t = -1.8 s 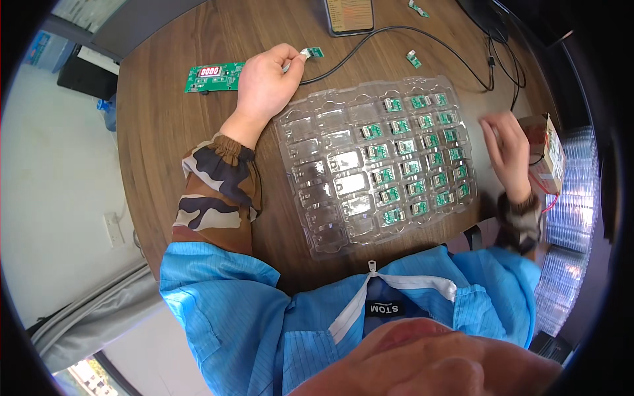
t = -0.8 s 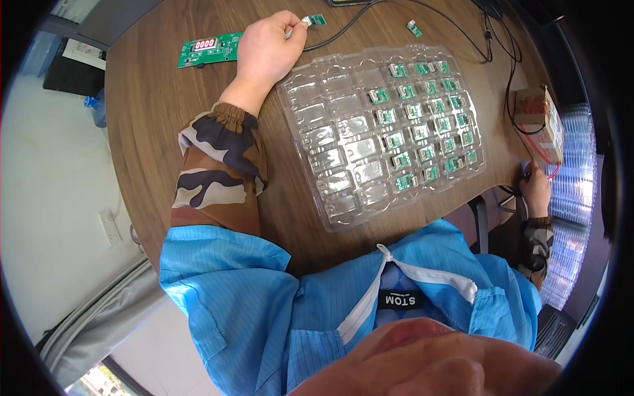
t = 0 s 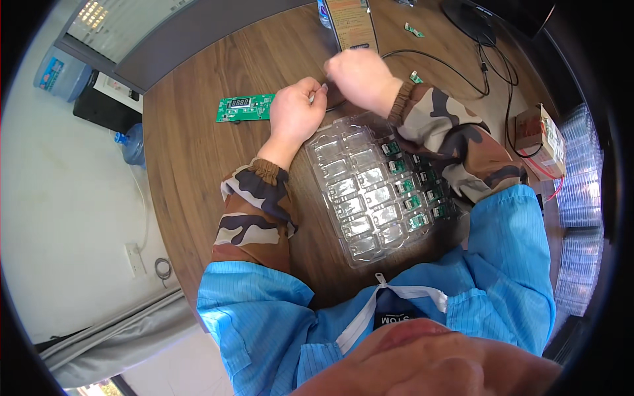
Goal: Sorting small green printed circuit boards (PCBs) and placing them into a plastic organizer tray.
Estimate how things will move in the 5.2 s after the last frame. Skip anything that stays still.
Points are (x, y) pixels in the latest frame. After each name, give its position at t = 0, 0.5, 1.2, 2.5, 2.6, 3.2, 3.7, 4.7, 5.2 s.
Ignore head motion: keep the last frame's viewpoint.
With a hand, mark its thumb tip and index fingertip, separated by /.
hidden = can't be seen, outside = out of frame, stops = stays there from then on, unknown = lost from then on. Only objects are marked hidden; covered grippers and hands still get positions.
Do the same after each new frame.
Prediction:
small green PCB with white socket: (390, 148) (390, 148) (392, 144) (329, 78) (328, 79) (319, 78) (312, 80) hidden hidden
white test plug with wires: hidden hidden hidden (321, 77) (319, 78) (308, 81) (300, 83) hidden hidden
left hand: (322, 92)/(318, 98) (322, 83)/(317, 89) (319, 85)/(313, 95) (318, 84)/(316, 91) (317, 84)/(315, 91) (306, 88)/(304, 91) (299, 88)/(299, 92) unknown
right hand: (342, 75)/(344, 74) (413, 79)/(411, 80) (391, 134)/(383, 125) (325, 75)/(324, 77) (325, 75)/(325, 78) (493, 128)/(490, 118) (534, 203)/(540, 183) (532, 211)/(535, 195) (535, 212)/(536, 198)

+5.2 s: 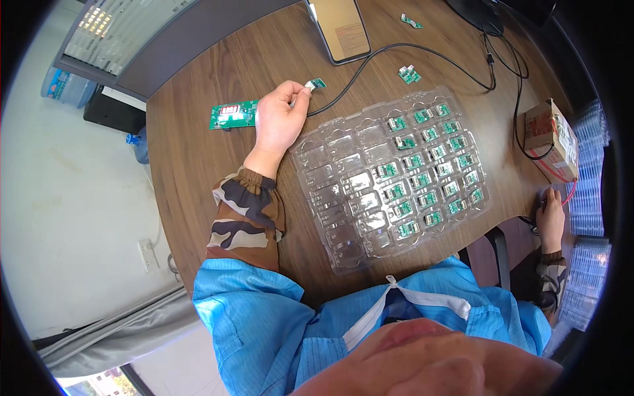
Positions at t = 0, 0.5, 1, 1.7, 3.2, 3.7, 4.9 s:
small green PCB with white socket: hidden hidden (314, 85) (322, 85) (319, 81) (311, 88) (275, 94)
white test plug with wires: hidden hidden (307, 88) (314, 87) (311, 84) (303, 90) (271, 98)
right hand: (544, 212)/(546, 198) (541, 209)/(544, 193) (506, 117)/(503, 105) (384, 19)/(382, 6) (407, 75)/(401, 67) (396, 81)/(393, 77) unknown

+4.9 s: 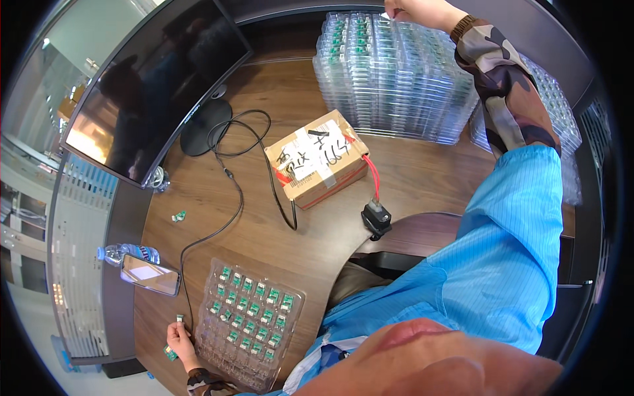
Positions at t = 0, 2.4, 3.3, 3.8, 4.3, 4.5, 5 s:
small green PCB with white socket: (179, 318) (179, 318) hidden hidden (178, 311) (181, 306) (184, 299)
white test plug with wires: (179, 322) (179, 321) hidden hidden (178, 316) (180, 310) (184, 303)
right hand: (389, 18)/(391, 18) (364, 46)/(359, 45) (388, 15)/(394, 11) outside (328, 261)/(320, 242) (296, 291)/(285, 276) (269, 219)/(269, 217)

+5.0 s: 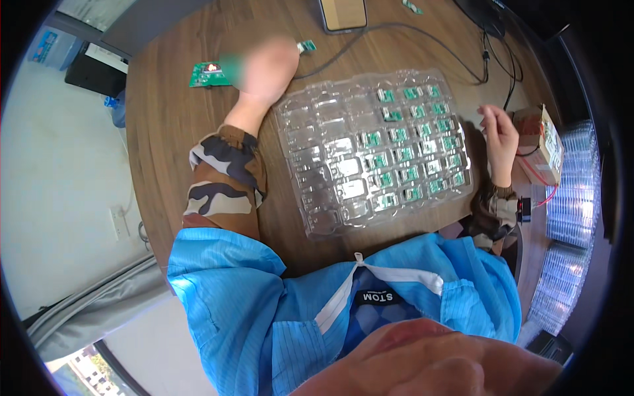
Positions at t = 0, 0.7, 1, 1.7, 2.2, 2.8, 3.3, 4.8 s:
small green PCB with white socket: (308, 46) hidden hidden (309, 45) (308, 45) (307, 46) (307, 43) (405, 60)
left hand: (293, 53)/(290, 61) (279, 49)/(277, 56) (291, 49)/(289, 55) (288, 54)/(286, 60) unknown
right hand: (485, 111)/(479, 108) (471, 117)/(466, 113) (471, 118)/(465, 115) (470, 121)/(466, 119) (525, 208)/(531, 195) (524, 204)/(525, 192) (525, 201)/(529, 189) (385, 126)/(382, 128)

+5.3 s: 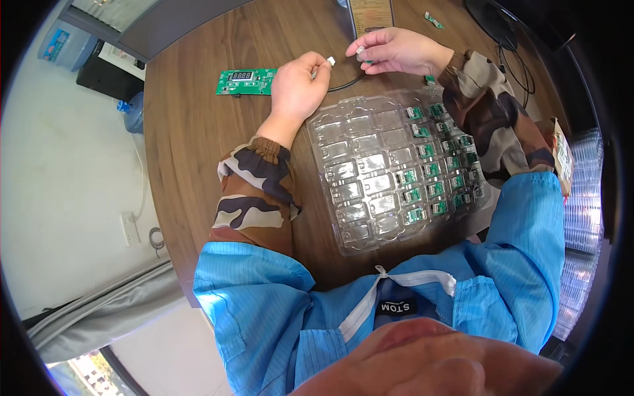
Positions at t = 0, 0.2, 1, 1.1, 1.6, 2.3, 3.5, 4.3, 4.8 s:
small green PCB with white socket: (364, 55) (342, 58) (334, 58) (333, 58) (335, 53) (320, 61) hidden hidden (331, 63)
white test plug with wires: (331, 60) (331, 61) (328, 59) (327, 61) (325, 55) (310, 63) hidden hidden (323, 66)
left hand: (324, 68)/(323, 74) (323, 68)/(323, 75) (321, 67)/(320, 74) (321, 67)/(320, 73) (314, 67)/(314, 70) (305, 70)/(309, 71) unknown
right hand: (360, 57)/(353, 56) (344, 61)/(336, 60) (342, 61)/(335, 58) (340, 61)/(333, 58) (435, 74)/(425, 67) (523, 211)/(524, 204) (528, 218)/(531, 206) (528, 214)/(532, 204) (433, 39)/(433, 25)

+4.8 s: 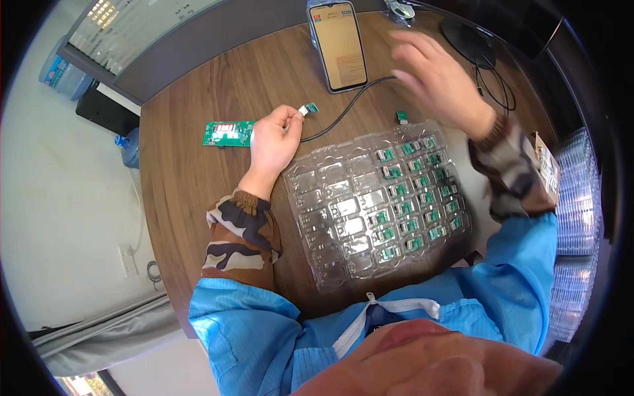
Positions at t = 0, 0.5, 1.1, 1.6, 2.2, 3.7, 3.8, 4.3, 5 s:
small green PCB with white socket: (402, 118) (402, 118) (409, 117) (415, 117) (598, 164) hidden hidden hidden hidden
small green PCB with white socket: (310, 108) (310, 107) (309, 105) (285, 109) (275, 108) (272, 109) (303, 97) hidden hidden
white test plug with wires: (303, 111) (303, 110) (302, 108) (279, 112) (271, 111) (267, 114) (297, 101) hidden hidden
right hand: (408, 74)/(407, 59) (372, 30)/(370, 23) (402, 117)/(411, 110) (425, 118)/(417, 115) (593, 159)/(591, 155) (567, 206)/(572, 192) (546, 208)/(549, 192) (437, 205)/(429, 193) (426, 227)/(420, 210)

